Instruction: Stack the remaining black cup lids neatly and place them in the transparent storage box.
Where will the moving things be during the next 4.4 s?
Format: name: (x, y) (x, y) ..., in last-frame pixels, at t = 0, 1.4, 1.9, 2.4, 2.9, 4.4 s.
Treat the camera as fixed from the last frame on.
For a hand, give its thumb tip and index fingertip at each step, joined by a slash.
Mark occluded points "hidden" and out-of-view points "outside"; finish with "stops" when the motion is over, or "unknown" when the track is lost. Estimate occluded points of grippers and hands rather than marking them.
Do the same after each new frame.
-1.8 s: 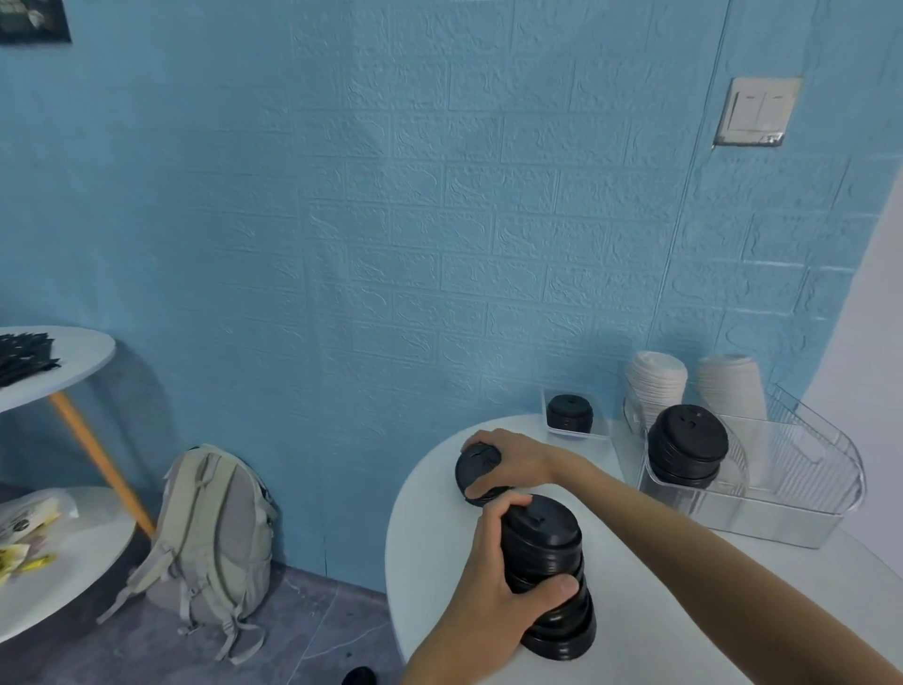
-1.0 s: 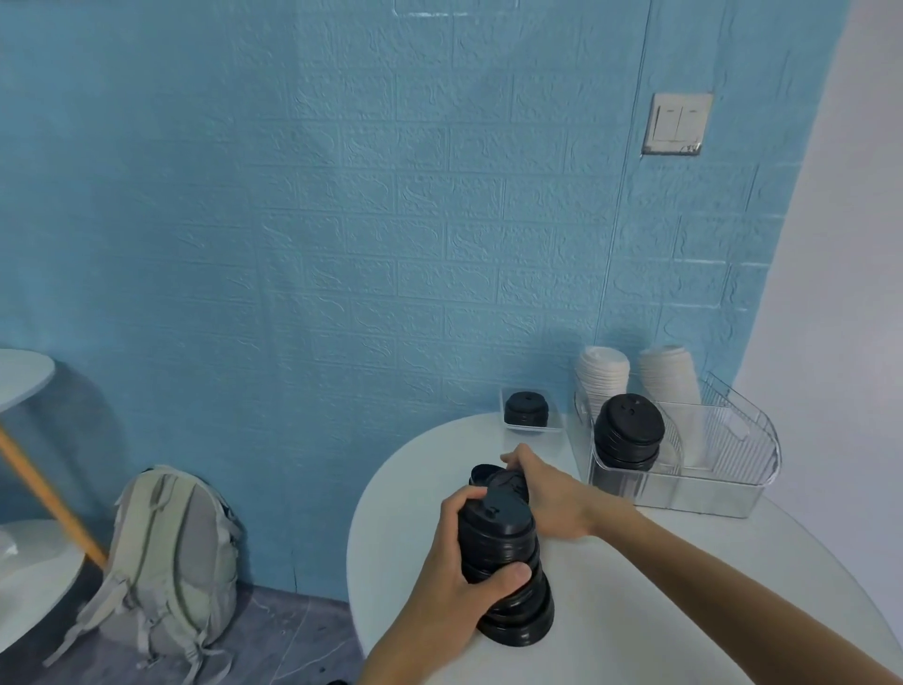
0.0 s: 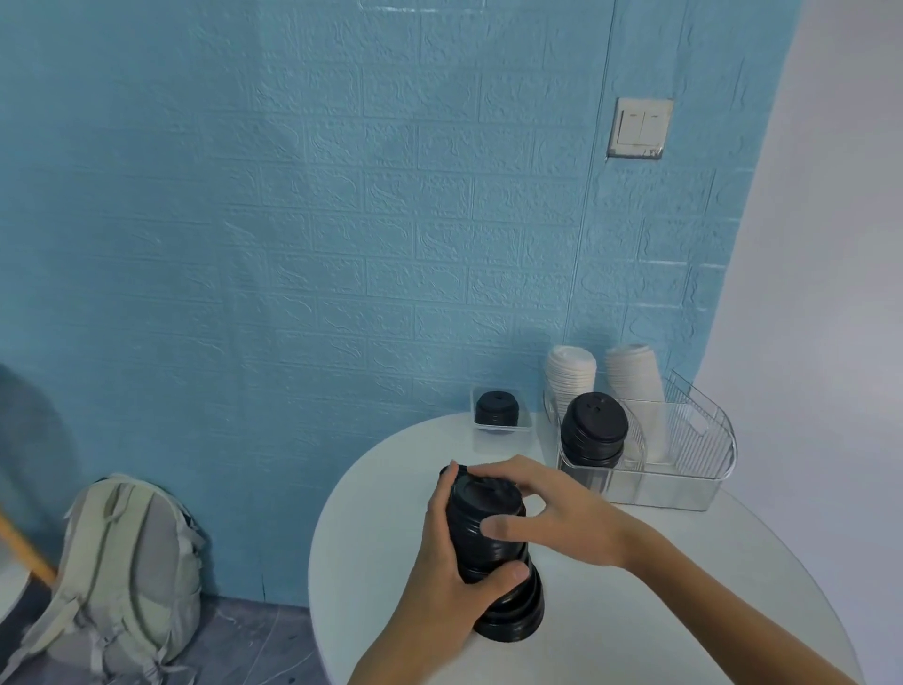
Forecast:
black cup lid: (449, 475) (449, 475) (449, 475) (461, 469) (516, 442) (509, 484)
left hand: (527, 569)/(463, 463) (525, 570)/(452, 470) (528, 568)/(477, 477) (525, 568)/(467, 474) (527, 567)/(471, 475) (524, 546)/(485, 460)
right hand: (483, 522)/(468, 468) (478, 532)/(466, 464) (497, 436)/(478, 432) (459, 475)/(450, 450) (503, 432)/(520, 408) (489, 506)/(501, 465)

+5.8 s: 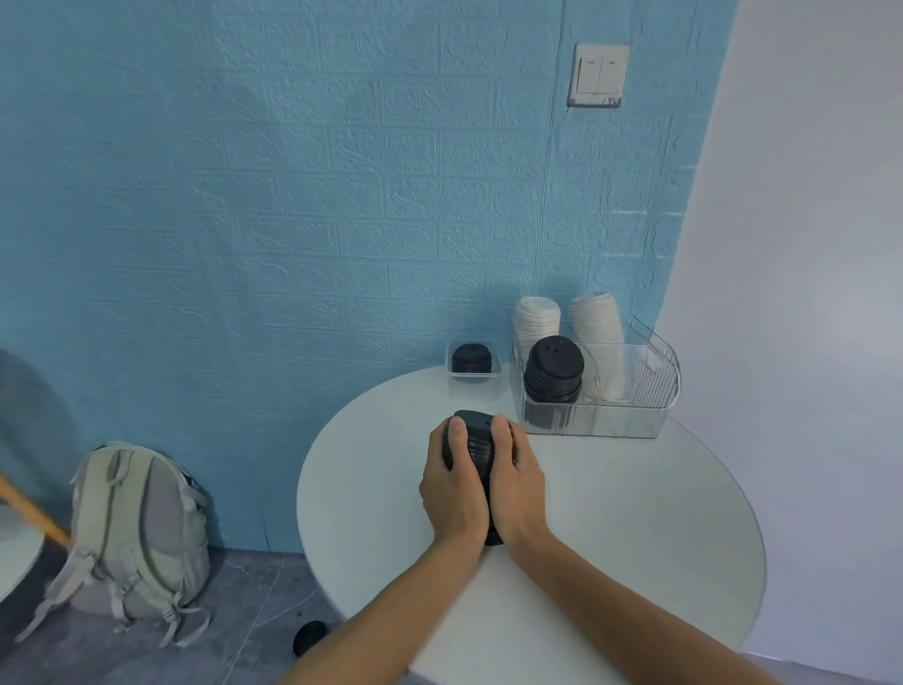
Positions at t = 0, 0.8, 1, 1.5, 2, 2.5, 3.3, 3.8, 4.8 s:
tall stack of black cup lids: (478, 473) (493, 479) (495, 481) (575, 415) (661, 340) (655, 336) (644, 346) (638, 353) (628, 374)
left hand: (450, 418)/(466, 417) (456, 415)/(455, 406) (464, 416)/(475, 424) (553, 364)/(558, 362) (661, 281)/(649, 290) (650, 293)/(644, 291) (627, 311)/(624, 313) (613, 317)/(615, 310) (618, 351)/(598, 335)
right hand: (499, 418)/(480, 424) (507, 406)/(496, 417) (505, 412)/(496, 420) (589, 376)/(579, 369) (677, 296)/(649, 304) (678, 301)/(648, 304) (665, 318)/(650, 317) (658, 322)/(646, 324) (642, 347)/(629, 349)

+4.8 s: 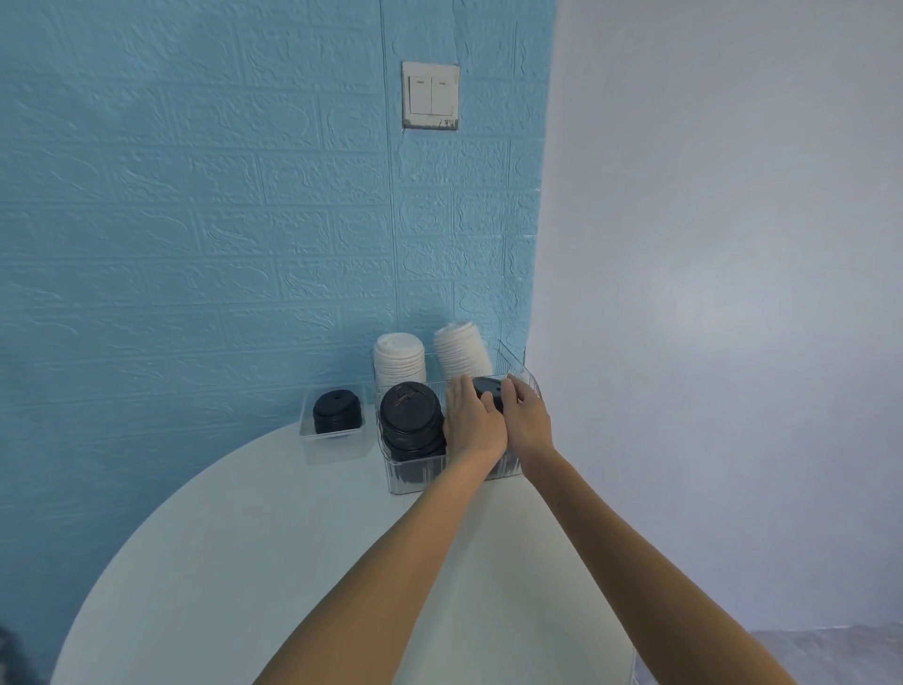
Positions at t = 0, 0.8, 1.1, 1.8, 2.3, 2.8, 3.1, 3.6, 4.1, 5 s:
left hand: (481, 391)/(462, 372) (495, 386)/(479, 349) (410, 425)/(391, 383) (149, 656)/(165, 598) (158, 655)/(181, 604) (146, 656)/(169, 606) (116, 657)/(135, 604) (86, 674)/(100, 611) (102, 669)/(107, 611) outside
right hand: (505, 382)/(495, 384) (518, 374)/(500, 377) (477, 392)/(460, 379) (221, 624)/(208, 607) (215, 635)/(202, 623) (193, 643)/(165, 652) (171, 642)/(143, 652) (117, 666)/outside (106, 676)/outside outside

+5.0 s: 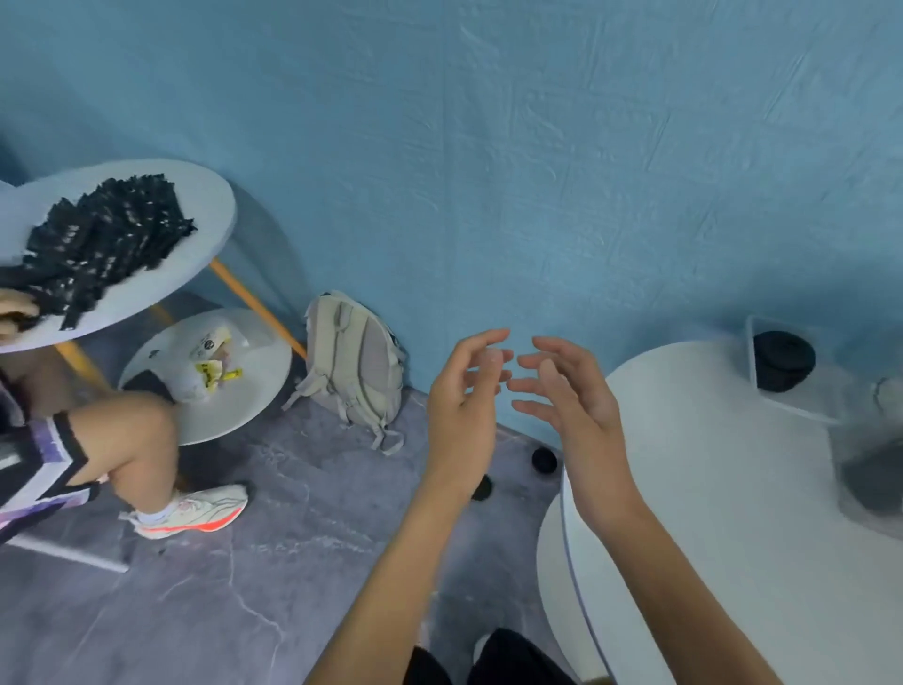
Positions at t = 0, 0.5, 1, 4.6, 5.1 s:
left hand: (493, 348)/(508, 335) (448, 187)/(466, 184) (487, 227)/(497, 223) unknown
right hand: (545, 362)/(531, 345) (585, 197)/(566, 185) (557, 208)/(545, 204) unknown

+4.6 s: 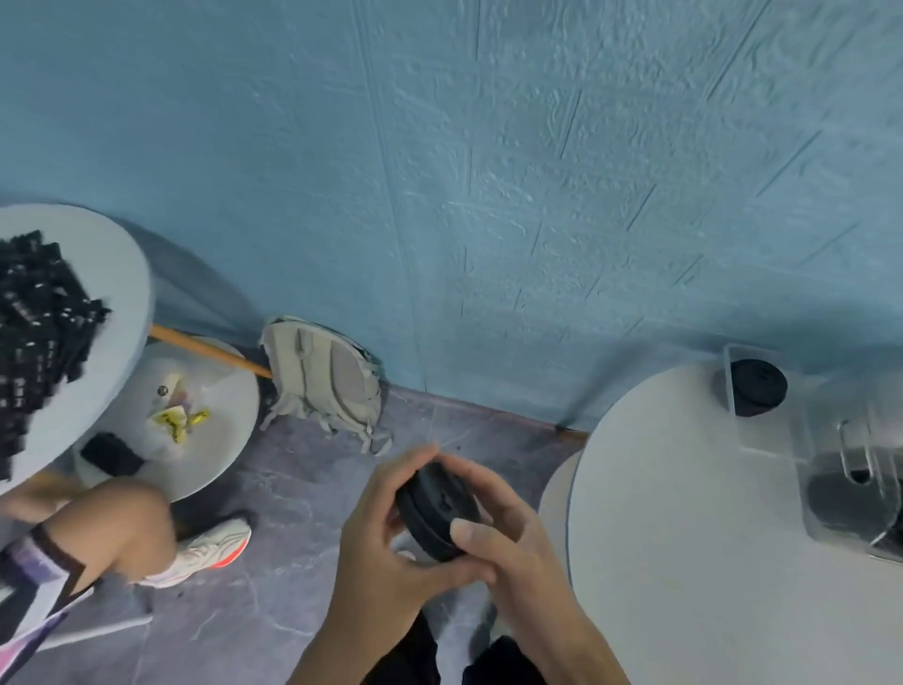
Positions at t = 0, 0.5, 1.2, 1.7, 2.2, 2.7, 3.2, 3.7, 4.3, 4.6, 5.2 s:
black cup lid: hidden hidden outside outside outside outside outside (894, 610) (862, 627) outside outside

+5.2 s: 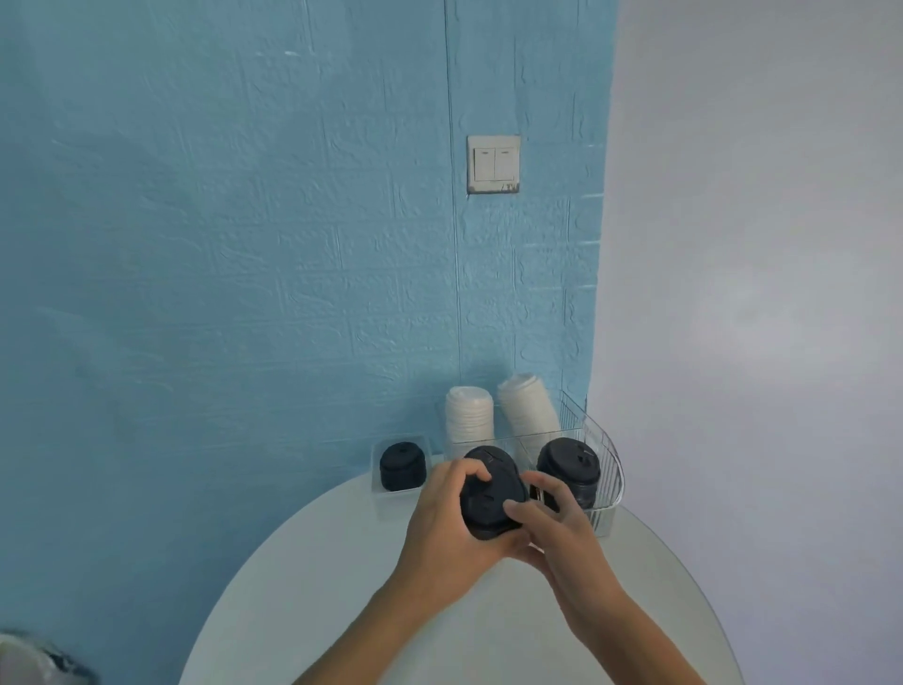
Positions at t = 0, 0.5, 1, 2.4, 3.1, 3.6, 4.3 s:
black cup lid: (494, 501) (549, 428) (577, 454) stops
left hand: (532, 540)/(493, 482) (579, 459)/(556, 393) (597, 478)/(578, 441) (580, 484)/(575, 428) (462, 435)/(453, 411) (398, 458)/(396, 438) (425, 483)/(415, 445)
right hand: (506, 514)/(515, 480) (613, 452)/(614, 444) (611, 457)/(609, 455) (591, 466)/(599, 447) (506, 427)/(513, 398) (387, 562)/(381, 538) (389, 568)/(383, 550)

